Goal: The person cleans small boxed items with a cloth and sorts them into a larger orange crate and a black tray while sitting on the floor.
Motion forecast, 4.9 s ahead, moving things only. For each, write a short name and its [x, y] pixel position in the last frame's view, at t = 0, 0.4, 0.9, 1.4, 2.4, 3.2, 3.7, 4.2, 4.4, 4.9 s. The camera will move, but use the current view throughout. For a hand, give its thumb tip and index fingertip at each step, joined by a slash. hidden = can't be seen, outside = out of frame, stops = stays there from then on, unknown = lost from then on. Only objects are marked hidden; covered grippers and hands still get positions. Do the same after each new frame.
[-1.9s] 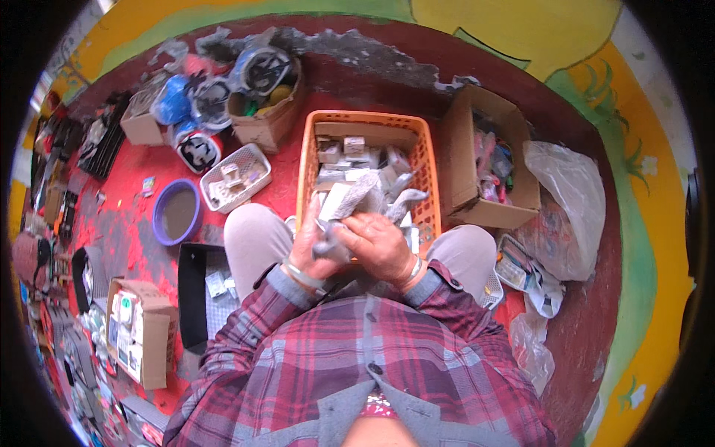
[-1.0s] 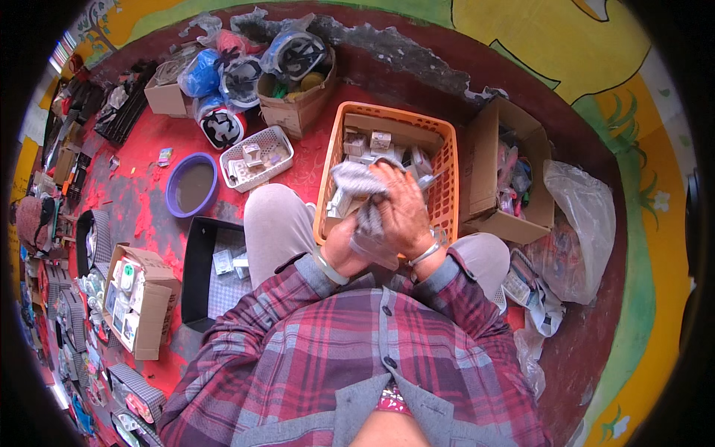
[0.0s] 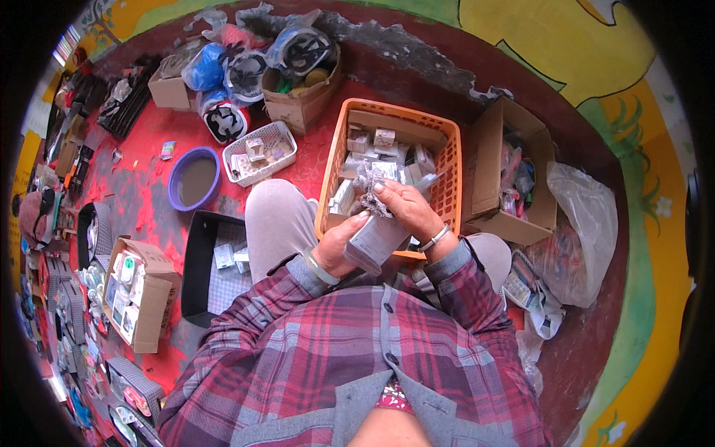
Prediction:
grey cleaning cloth: [372, 194] [384, 203] [398, 237] [417, 238] hidden hidden hidden hidden hidden hidden
white square item in plastic wrap: [375, 240] [351, 222] [207, 244] [234, 263] stops
left hand: [362, 214]/[384, 213] [326, 209]/[359, 200] [192, 241]/[202, 227] [203, 244]/[211, 247] [258, 365]/[265, 362] [263, 349]/[263, 342] [272, 335]/[274, 325] [303, 313]/[309, 303] [309, 314]/[315, 305] [282, 332]/[286, 329]
right hand: [377, 189]/[365, 190] [385, 194]/[370, 192] [404, 222]/[394, 218] [432, 238]/[415, 229] [428, 332]/[427, 328] [433, 336]/[430, 337] [450, 359]/[441, 353] [457, 383]/[450, 378] [458, 383]/[450, 379] [454, 362]/[446, 358]

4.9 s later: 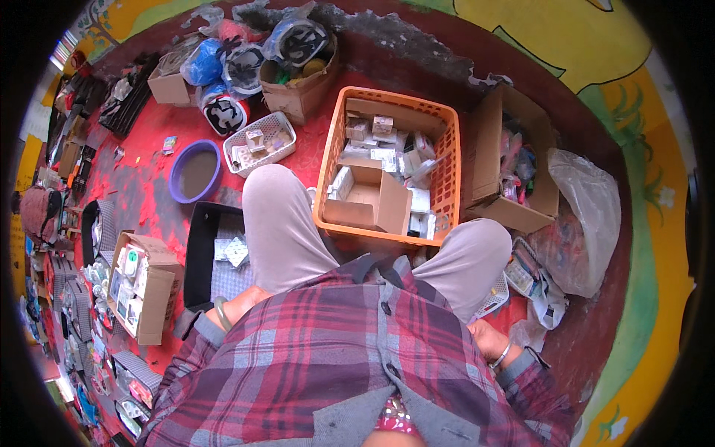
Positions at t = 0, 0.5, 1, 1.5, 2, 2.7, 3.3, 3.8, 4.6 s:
grey cleaning cloth: hidden [495, 251] [475, 212] [456, 182] [441, 159] [341, 173] [338, 172] [416, 166] [364, 195]
white square item in plastic wrap: [342, 182] [342, 182] [347, 181] [352, 181] [370, 160] [360, 180] [349, 202] [357, 191] [360, 214]
small open cardboard box: [366, 198] [366, 198] [370, 192] [374, 191] [354, 174] stops
left hand: [278, 315]/[283, 313] [307, 231]/[296, 232] [346, 184]/[342, 176] [352, 194]/[343, 189] [367, 164]/[365, 159] [340, 174]/[364, 166] [342, 183]/[370, 182] [346, 194]/[360, 176] [359, 223]/[375, 198]
right hand: [453, 349]/[445, 345] [494, 232]/[492, 237] [391, 215]/[388, 202] [367, 235]/[359, 230] [462, 142]/[449, 139] [359, 207]/[345, 180] [349, 177]/[341, 162] [433, 152]/[422, 144] [368, 188]/[369, 182]

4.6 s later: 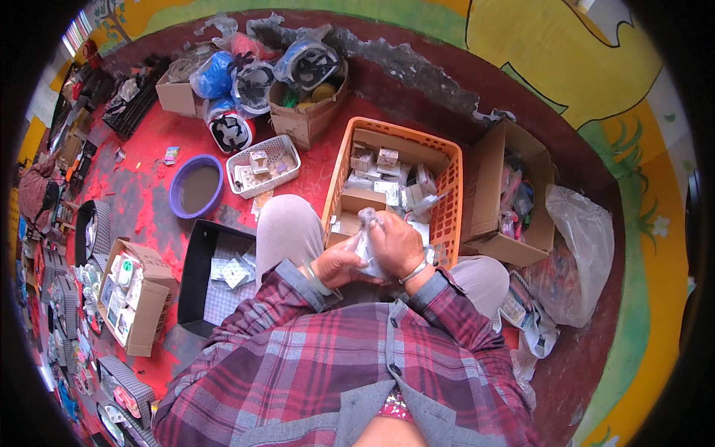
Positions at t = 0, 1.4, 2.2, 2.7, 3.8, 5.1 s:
grey cleaning cloth: [370, 232] [395, 213] [418, 242] [408, 242] [371, 220] [427, 237]
white square item in plastic wrap: [366, 253] [373, 233] [383, 245] [385, 234] [370, 251] [356, 229]
left hand: [365, 261]/[381, 236] [366, 255]/[375, 225] [371, 271]/[393, 261] [378, 250]/[383, 227] [376, 259]/[382, 243] [350, 232]/[358, 213]
right hand: [374, 226]/[375, 219] [406, 206]/[394, 201] [422, 219]/[400, 216] [411, 222]/[408, 220] [383, 231]/[380, 214] [459, 212]/[439, 208]

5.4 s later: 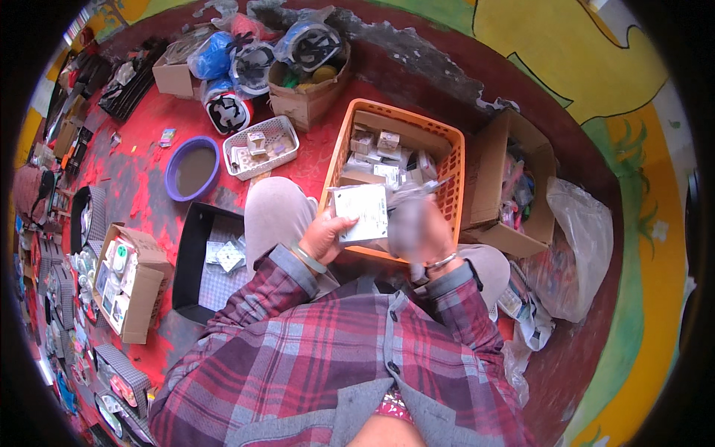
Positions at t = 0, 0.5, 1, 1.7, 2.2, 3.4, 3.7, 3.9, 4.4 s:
grey cleaning cloth: [408, 226] [407, 222] [397, 228] [355, 216] [414, 196] [393, 239] [373, 256] [377, 267] [371, 256]
white square item in plastic wrap: [361, 213] [366, 219] [366, 207] [369, 208] [372, 209] [224, 243] hidden hidden hidden
white square item in plastic wrap: [331, 210] [331, 210] [331, 210] [331, 210] [331, 210] [331, 210] [331, 210] [331, 210] [352, 227]
small open cardboard box: [363, 201] [363, 201] [363, 201] [363, 201] [363, 201] [363, 201] [359, 208] [365, 208] [380, 206]
left hand: [356, 217]/[361, 199] [360, 221]/[367, 208] [361, 222]/[364, 205] [372, 233]/[375, 217] [373, 231]/[375, 210] [224, 238]/[227, 241] [220, 142]/[224, 140] [334, 160]/[340, 154] [328, 233]/[333, 228]
right hand: [432, 199]/[408, 199] [403, 205]/[405, 203] [400, 207]/[398, 204] [366, 228]/[363, 204] [420, 198]/[419, 182] [392, 232]/[396, 215] [375, 246]/[377, 244] stops

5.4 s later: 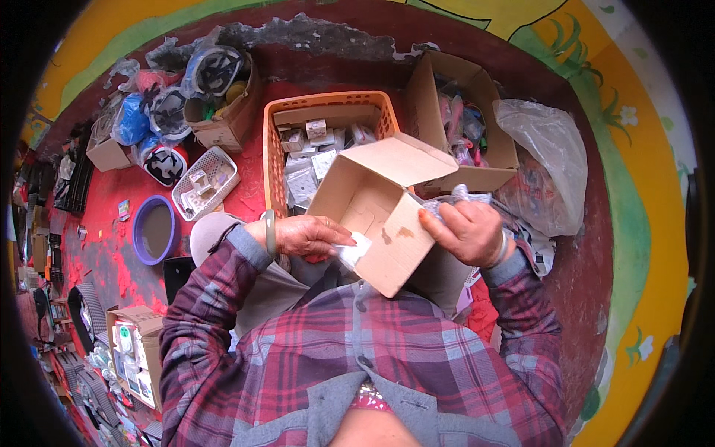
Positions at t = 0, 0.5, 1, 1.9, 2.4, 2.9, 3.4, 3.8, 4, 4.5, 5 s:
grey cleaning cloth: [456, 201] [537, 237] [539, 289] [524, 301] [542, 244] [301, 185] [292, 178] [311, 172] [346, 168] [294, 194] [317, 202]
white square item in plastic wrap: [353, 249] [329, 143] [307, 207] [316, 231] [316, 214] [305, 204] [308, 204] [311, 204] [316, 198] hidden hidden
small open cardboard box: [380, 212] [497, 178] [549, 251] [535, 277] [507, 295] hidden hidden hidden hidden hidden hidden
left hand: [332, 253]/[351, 244] [292, 143]/[316, 130] [288, 201]/[311, 194] [302, 220]/[319, 210] [303, 230]/[316, 208] [272, 187]/[310, 172] [282, 192]/[301, 176] [283, 194]/[310, 178] [275, 193]/[310, 180] [329, 213]/[324, 195] [327, 226]/[329, 208]
right hand: [447, 231]/[429, 212] [558, 219]/[557, 194] [571, 274]/[571, 272] [554, 298]/[554, 298] [559, 234]/[558, 227] [337, 223]/[315, 190] [292, 220]/[281, 188] [323, 179]/[322, 157] [357, 164]/[349, 165] [323, 194]/[316, 178] [334, 184]/[337, 191]

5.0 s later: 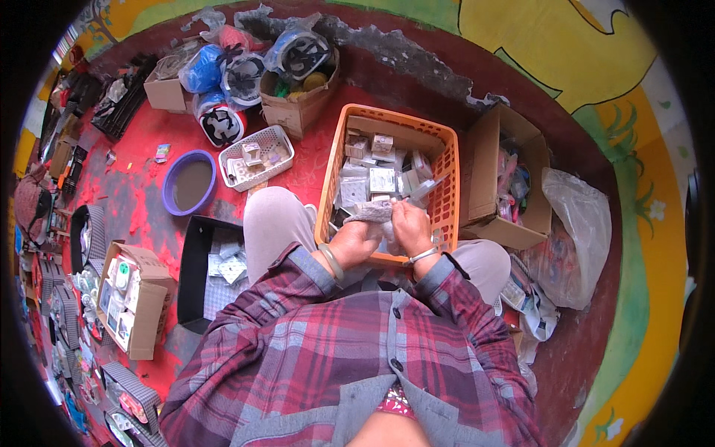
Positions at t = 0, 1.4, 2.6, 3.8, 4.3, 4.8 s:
grey cleaning cloth: [374, 212] [417, 218] [397, 209] [396, 224] [411, 243] [409, 244]
white square item in plastic wrap: hidden [381, 213] [383, 228] [204, 214] [230, 262] [238, 271]
left hand: [378, 237]/[385, 221] [372, 217]/[379, 201] [389, 228]/[392, 217] [190, 222]/[196, 210] [221, 266]/[226, 263] [266, 264]/[266, 269]
right hand: [397, 201]/[395, 208] [429, 201]/[416, 199] [402, 223]/[398, 212] [408, 224]/[402, 210] [422, 231]/[416, 223] [416, 231]/[413, 225]

